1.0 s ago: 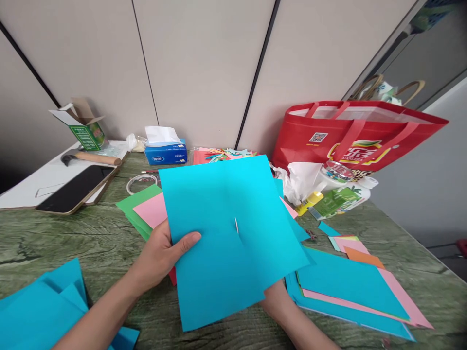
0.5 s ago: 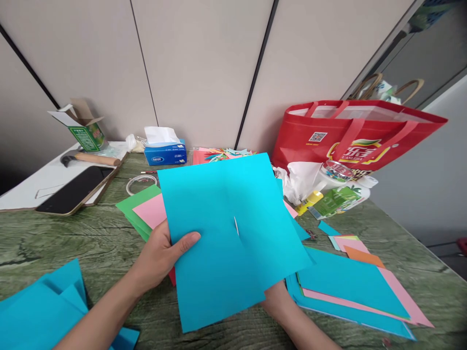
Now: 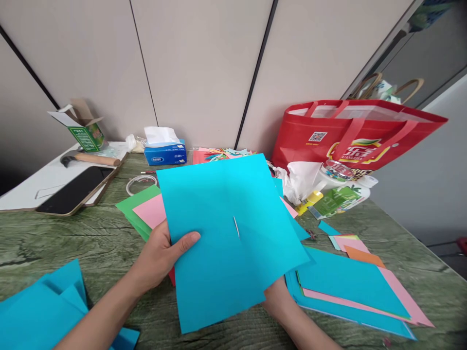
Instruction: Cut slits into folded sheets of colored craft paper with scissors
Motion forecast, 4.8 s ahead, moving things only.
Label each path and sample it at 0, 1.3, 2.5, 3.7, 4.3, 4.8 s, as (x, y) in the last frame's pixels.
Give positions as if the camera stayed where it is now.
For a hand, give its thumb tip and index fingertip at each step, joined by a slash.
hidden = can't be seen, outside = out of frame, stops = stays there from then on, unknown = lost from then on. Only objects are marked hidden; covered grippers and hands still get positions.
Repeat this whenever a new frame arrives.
black-handled scissors: (237, 229) (252, 255) (279, 229) (238, 248) (237, 236) (236, 234)
blue craft paper sheet: (226, 236) (209, 264) (212, 254) (214, 251) stops
left hand: (196, 231)/(196, 206) (191, 238)/(204, 233) (195, 219)/(197, 217) (196, 219)/(195, 212) (196, 222)/(197, 216) (196, 223)/(197, 215)
right hand: (262, 249)/(243, 255) (241, 253)/(236, 245) (261, 227)/(271, 222) (230, 278)/(213, 248) (232, 275)/(216, 245) (230, 270)/(218, 244)

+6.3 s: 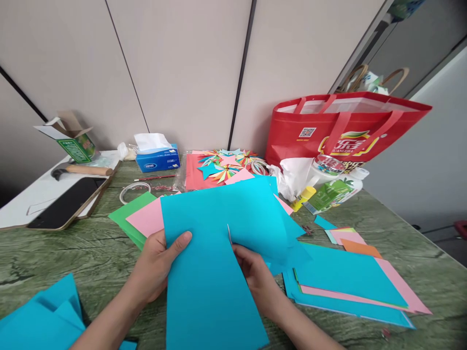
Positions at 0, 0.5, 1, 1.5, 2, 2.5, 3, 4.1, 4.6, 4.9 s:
blue craft paper sheet: (212, 262) (212, 265) (211, 265) (211, 266) (213, 268) (211, 269) (211, 269) (205, 277) stops
right hand: (221, 277)/(211, 249) (226, 270)/(212, 250) (231, 258)/(215, 253) (233, 250)/(215, 254) (218, 273)/(216, 252) (220, 271)/(216, 251) (226, 262)/(216, 253) (215, 276)/(210, 257) stops

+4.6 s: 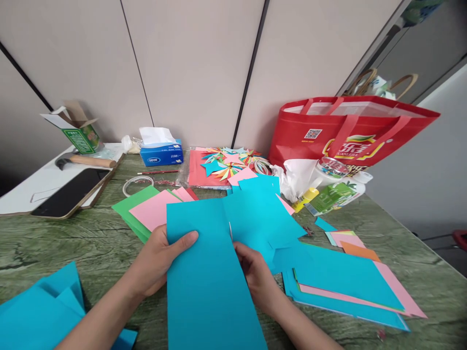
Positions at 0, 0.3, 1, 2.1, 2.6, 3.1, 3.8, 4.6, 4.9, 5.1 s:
black-handled scissors: (231, 234) (231, 234) (231, 235) (230, 234) (231, 235) (230, 233) (237, 241) (237, 243) stops
right hand: (220, 271)/(214, 250) (218, 272)/(214, 250) (216, 283)/(214, 251) (218, 270)/(220, 263) (220, 261)/(214, 256) (220, 262)/(214, 259) (220, 273)/(219, 254) (222, 260)/(227, 259) (224, 256)/(224, 258) (224, 254)/(226, 259)

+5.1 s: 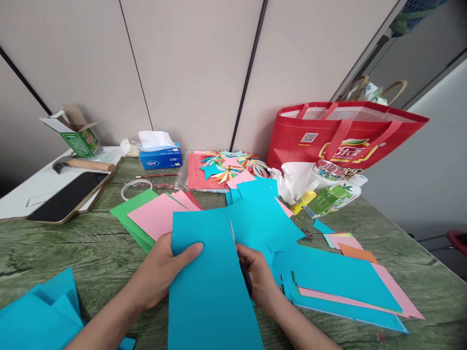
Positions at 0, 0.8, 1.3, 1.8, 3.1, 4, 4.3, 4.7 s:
black-handled scissors: (237, 249) (242, 262) (242, 261) (243, 260) hidden (258, 241) (252, 245) (249, 244)
blue craft paper sheet: (210, 277) (209, 282) (210, 283) (215, 287) (217, 289) (239, 295) (240, 288) (240, 293)
left hand: (203, 241)/(208, 231) (205, 247)/(212, 237) (207, 247)/(213, 239) (208, 251)/(214, 241) (209, 250)/(213, 241) (189, 226)/(186, 206) (193, 254)/(189, 217) (197, 271)/(194, 222)
right hand: (224, 258)/(226, 263) (221, 268)/(223, 260) (225, 259)/(227, 261) (225, 266)/(225, 255) unknown

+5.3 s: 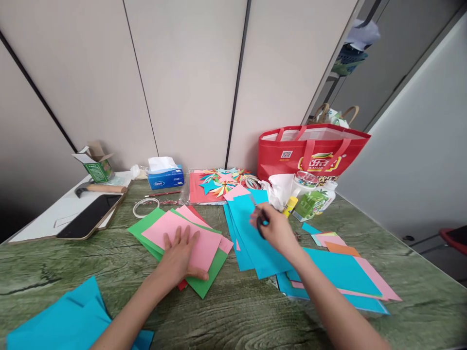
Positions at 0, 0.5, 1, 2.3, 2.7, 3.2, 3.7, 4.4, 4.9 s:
black-handled scissors: (260, 218) (228, 226) (246, 226) (238, 227) (265, 217) (268, 214) (272, 220) (234, 265) (236, 266)
pink creased craft paper sheet: (182, 240) (183, 239) (212, 240) (195, 227) (203, 206) (216, 226) (195, 205) (191, 198) (192, 200)
left hand: (206, 280)/(197, 233) (207, 275)/(197, 229) (212, 262)/(190, 206) (199, 248)/(202, 238) (192, 226)/(195, 220) (198, 234)/(202, 232) (183, 220)/(184, 226) (179, 223)/(177, 235) (182, 225)/(181, 234)
right hand: (256, 221)/(253, 212) (217, 233)/(222, 224) (232, 238)/(235, 223) (227, 228)/(229, 221) (250, 218)/(259, 211) (253, 216)/(260, 209) (257, 220)/(259, 214) (224, 278)/(219, 263) (224, 281)/(219, 264)

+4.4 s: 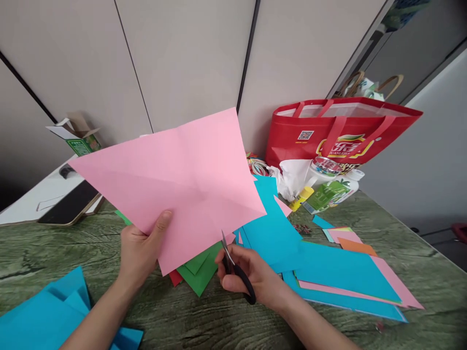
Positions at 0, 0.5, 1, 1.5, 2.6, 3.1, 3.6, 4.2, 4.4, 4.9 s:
pink creased craft paper sheet: (186, 185) (188, 187) (188, 187) (189, 187) (191, 190) (191, 190) (192, 190) (197, 194) stops
left hand: (170, 216)/(168, 229) (173, 218)/(173, 228) (173, 219)/(171, 232) (174, 219)/(172, 231) (175, 218)/(174, 229) (175, 219)/(173, 230) (175, 218)/(172, 230) (179, 219)/(178, 232) stops
right hand: (223, 288)/(217, 265) (223, 290)/(218, 265) (225, 292)/(219, 264) (224, 295)/(218, 265) (223, 286)/(223, 270) (223, 285)/(224, 273) (222, 285)/(224, 274) (222, 289)/(220, 266) (222, 288)/(221, 268) (220, 286)/(223, 273)

